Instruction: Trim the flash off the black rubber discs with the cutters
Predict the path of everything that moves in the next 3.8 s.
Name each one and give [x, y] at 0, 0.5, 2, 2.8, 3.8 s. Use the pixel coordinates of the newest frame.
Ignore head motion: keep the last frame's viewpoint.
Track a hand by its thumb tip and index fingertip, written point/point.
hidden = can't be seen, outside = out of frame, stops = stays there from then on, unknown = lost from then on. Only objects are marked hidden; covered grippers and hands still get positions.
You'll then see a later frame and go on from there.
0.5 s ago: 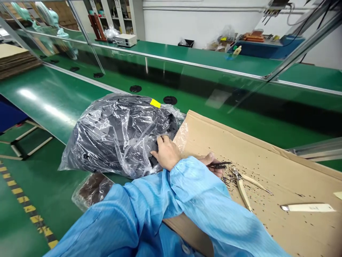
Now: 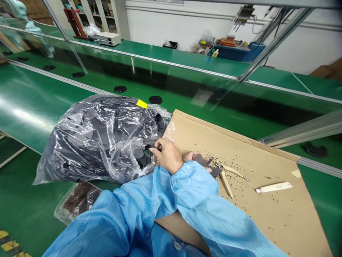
curved black rubber piece: hidden [197, 158] [205, 169] [204, 163] [210, 160]
black rubber disc: [152, 148] [209, 143] [205, 169] [204, 162] [210, 160]
right hand: [151, 148]/[155, 149] [212, 144]/[211, 145] [210, 165]/[216, 179] [212, 166]/[205, 160] [214, 162]/[211, 158]

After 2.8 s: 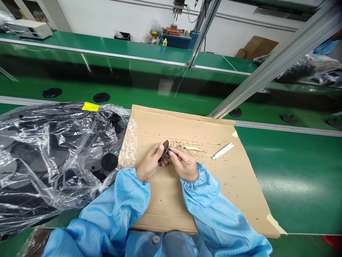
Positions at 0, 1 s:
curved black rubber piece: [164, 151] [169, 146]
left hand: [163, 144]/[170, 148] [164, 146]/[157, 137]
right hand: [170, 152]/[164, 149] [172, 148]/[170, 144]

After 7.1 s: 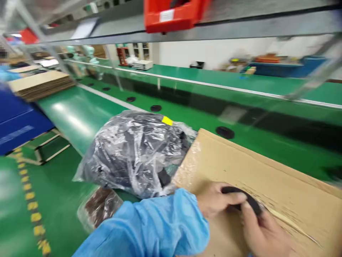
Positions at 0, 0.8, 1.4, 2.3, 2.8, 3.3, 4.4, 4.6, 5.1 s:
cream-handled cutters: [278, 216] [278, 216] [278, 216] [278, 216] [278, 216] [278, 216] [275, 210] [269, 211] [257, 208]
black rubber disc: [242, 198] [243, 204] [240, 198] [248, 201] [233, 196] [238, 200] [227, 195] [226, 198] [228, 200]
curved black rubber piece: [335, 173] [335, 173] [335, 173] [335, 173] [335, 173] [336, 161] [242, 180] [240, 179] [237, 179]
left hand: [250, 197]/[247, 195] [254, 209]/[253, 204] [248, 202]/[244, 195] [249, 203]/[250, 192] [246, 202]/[236, 188] [248, 202]/[240, 195] [238, 190]/[228, 182] [233, 188]/[231, 183] [229, 188]/[233, 187]

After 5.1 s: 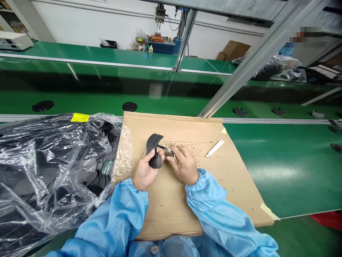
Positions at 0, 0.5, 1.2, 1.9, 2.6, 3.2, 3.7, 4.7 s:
cream-handled cutters: [171, 153] [171, 152] [170, 153] [186, 153] [175, 166] [170, 158] [171, 158] [179, 151]
curved black rubber piece: [154, 141] [154, 142] [153, 142] [168, 150] [164, 157] stops
left hand: [154, 151]/[155, 149] [155, 151]/[156, 149] [155, 151]/[155, 147] [166, 154]/[160, 152] [155, 148]/[159, 145] [160, 152]/[157, 143] [162, 153]/[157, 144] [150, 149]/[158, 146]
right hand: [168, 156]/[169, 147] [169, 155]/[169, 146] [169, 155]/[168, 148] [175, 154]/[177, 151] [171, 165]/[166, 161] [171, 157]/[167, 149] [174, 157]/[168, 152] [172, 153]/[176, 144]

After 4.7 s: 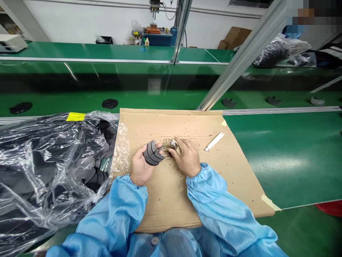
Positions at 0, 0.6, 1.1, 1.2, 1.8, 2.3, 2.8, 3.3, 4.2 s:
black rubber disc: [151, 156] [156, 156] [158, 157] [158, 157] [159, 159] [157, 159] [157, 158] [157, 158] [154, 157]
curved black rubber piece: [154, 153] [155, 151] [158, 151] [158, 151] [159, 152] [158, 154] [158, 152] [159, 151] [162, 149]
left hand: [146, 145]/[155, 141] [155, 148]/[155, 139] [157, 149]/[157, 140] [156, 147]/[156, 141] [158, 148]/[159, 141] [153, 146]/[159, 142] [148, 143]/[155, 138] [154, 146]/[155, 139] [159, 149]/[152, 139]
right hand: [170, 148]/[173, 139] [165, 155]/[161, 152] [166, 153]/[160, 152] [167, 152]/[161, 151] [165, 154]/[162, 157] [166, 153]/[163, 155] [160, 164]/[166, 141] [165, 155]/[161, 149] [166, 155]/[163, 154]

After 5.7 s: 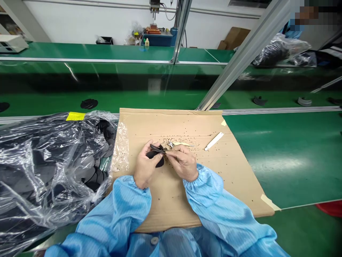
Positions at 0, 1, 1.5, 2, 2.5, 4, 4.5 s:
cream-handled cutters: [177, 145] [174, 148] [171, 153] [172, 154] [171, 154] [172, 159] [175, 155]
right hand: [169, 154]/[163, 153] [173, 152]/[172, 143] [171, 156]/[166, 145] [171, 156]/[166, 145] [171, 157]/[166, 146] [169, 156]/[165, 146] [171, 151]/[169, 142]

